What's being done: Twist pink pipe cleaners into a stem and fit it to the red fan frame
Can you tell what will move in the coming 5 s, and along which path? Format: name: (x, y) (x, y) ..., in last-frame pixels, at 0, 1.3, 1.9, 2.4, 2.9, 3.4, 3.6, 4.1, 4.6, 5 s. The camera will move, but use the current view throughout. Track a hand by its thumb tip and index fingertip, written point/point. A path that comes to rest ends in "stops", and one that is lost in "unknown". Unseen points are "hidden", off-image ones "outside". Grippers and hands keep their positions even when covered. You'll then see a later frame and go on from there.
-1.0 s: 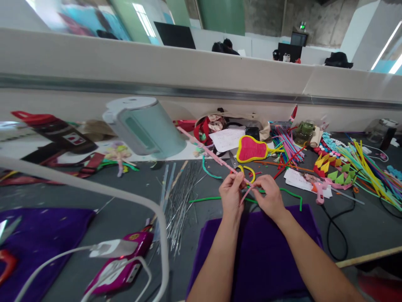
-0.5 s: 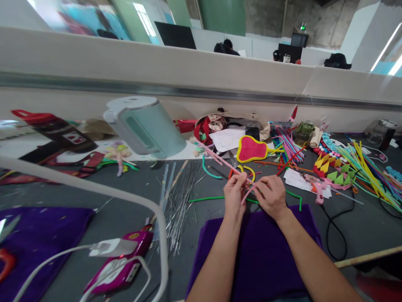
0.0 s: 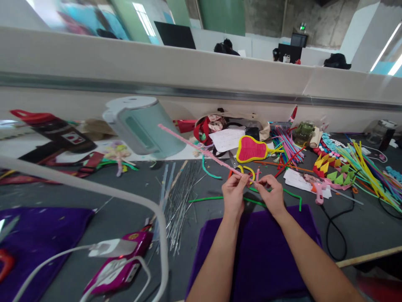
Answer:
twisted pink pipe cleaner stem: (212, 156) (221, 154) (232, 153) (240, 151) (246, 155) (276, 164) (280, 167) (290, 161) (287, 167) (287, 167)
left hand: (248, 176)/(246, 180) (250, 176)/(249, 179) (254, 180)/(254, 183) (255, 179)/(254, 178) (256, 178)/(256, 177) (267, 184)/(268, 190) (266, 184)/(267, 191) (270, 187)/(267, 183) (268, 181)/(264, 180) (267, 182)/(266, 182)
right hand: (256, 184)/(257, 187) (257, 186)/(262, 188) (254, 197)/(257, 193) (252, 194)/(254, 192) (255, 184)/(255, 189) (269, 175)/(270, 177) (277, 170)/(278, 173) stops

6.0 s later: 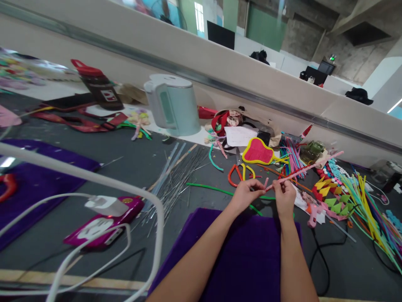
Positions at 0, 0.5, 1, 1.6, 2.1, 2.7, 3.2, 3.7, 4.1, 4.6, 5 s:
twisted pink pipe cleaner stem: (300, 172) (300, 174) (298, 169) (299, 171) (296, 168) (293, 168) (296, 169) (291, 165) (297, 170) (292, 165) (294, 167)
left hand: (267, 193)/(264, 191) (266, 191)/(264, 192) (269, 195)/(265, 195) stops

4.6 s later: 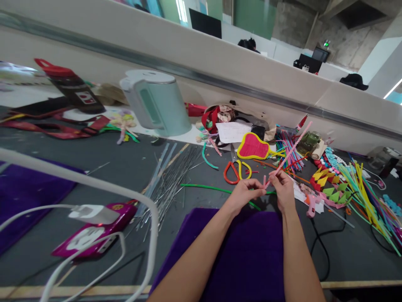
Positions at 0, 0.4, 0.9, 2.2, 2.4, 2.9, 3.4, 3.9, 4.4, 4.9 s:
twisted pink pipe cleaner stem: (286, 158) (289, 159) (288, 157) (285, 157) (284, 158) (285, 159) (285, 156) (284, 158) (281, 159) (276, 164)

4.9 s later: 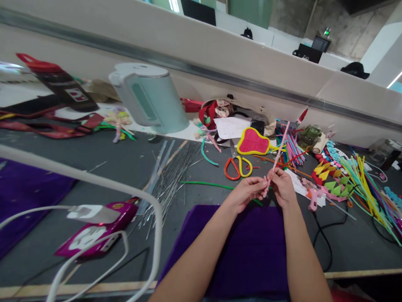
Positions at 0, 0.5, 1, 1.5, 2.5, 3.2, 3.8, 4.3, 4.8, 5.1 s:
twisted pink pipe cleaner stem: (277, 159) (283, 159) (284, 156) (282, 153) (279, 152) (281, 148) (275, 158) (274, 158) (279, 157) (280, 154)

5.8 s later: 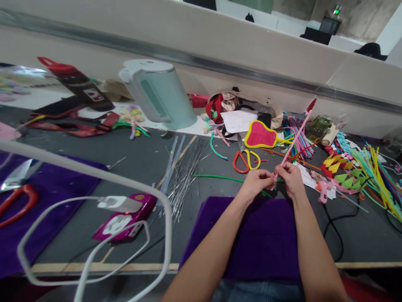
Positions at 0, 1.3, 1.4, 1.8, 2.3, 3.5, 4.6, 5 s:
twisted pink pipe cleaner stem: (291, 148) (284, 146) stops

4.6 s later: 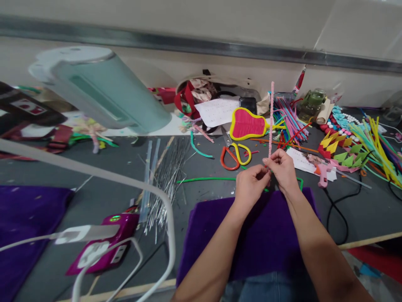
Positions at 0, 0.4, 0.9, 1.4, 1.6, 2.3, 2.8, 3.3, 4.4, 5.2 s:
twisted pink pipe cleaner stem: (271, 134) (270, 134) (273, 128) (277, 137) (268, 133) (276, 135) (273, 130) (276, 155) (277, 199) (269, 219)
left hand: (271, 173)/(270, 180) (273, 174)/(271, 177) (270, 171)/(270, 178) (273, 176)/(269, 177) (269, 172)/(267, 173) (269, 174)/(267, 175) (268, 170)/(267, 171) (277, 200)/(274, 196) (277, 197)/(275, 198) (171, 166)/(170, 168)
right hand: (263, 159)/(272, 162) (266, 161)/(271, 161) (265, 158)/(272, 161) (269, 154)/(273, 157) (266, 158)/(267, 159) (268, 156)/(271, 156) (267, 158)/(269, 158) (274, 153)/(276, 152) (272, 157)/(274, 159) (263, 166)/(268, 172)

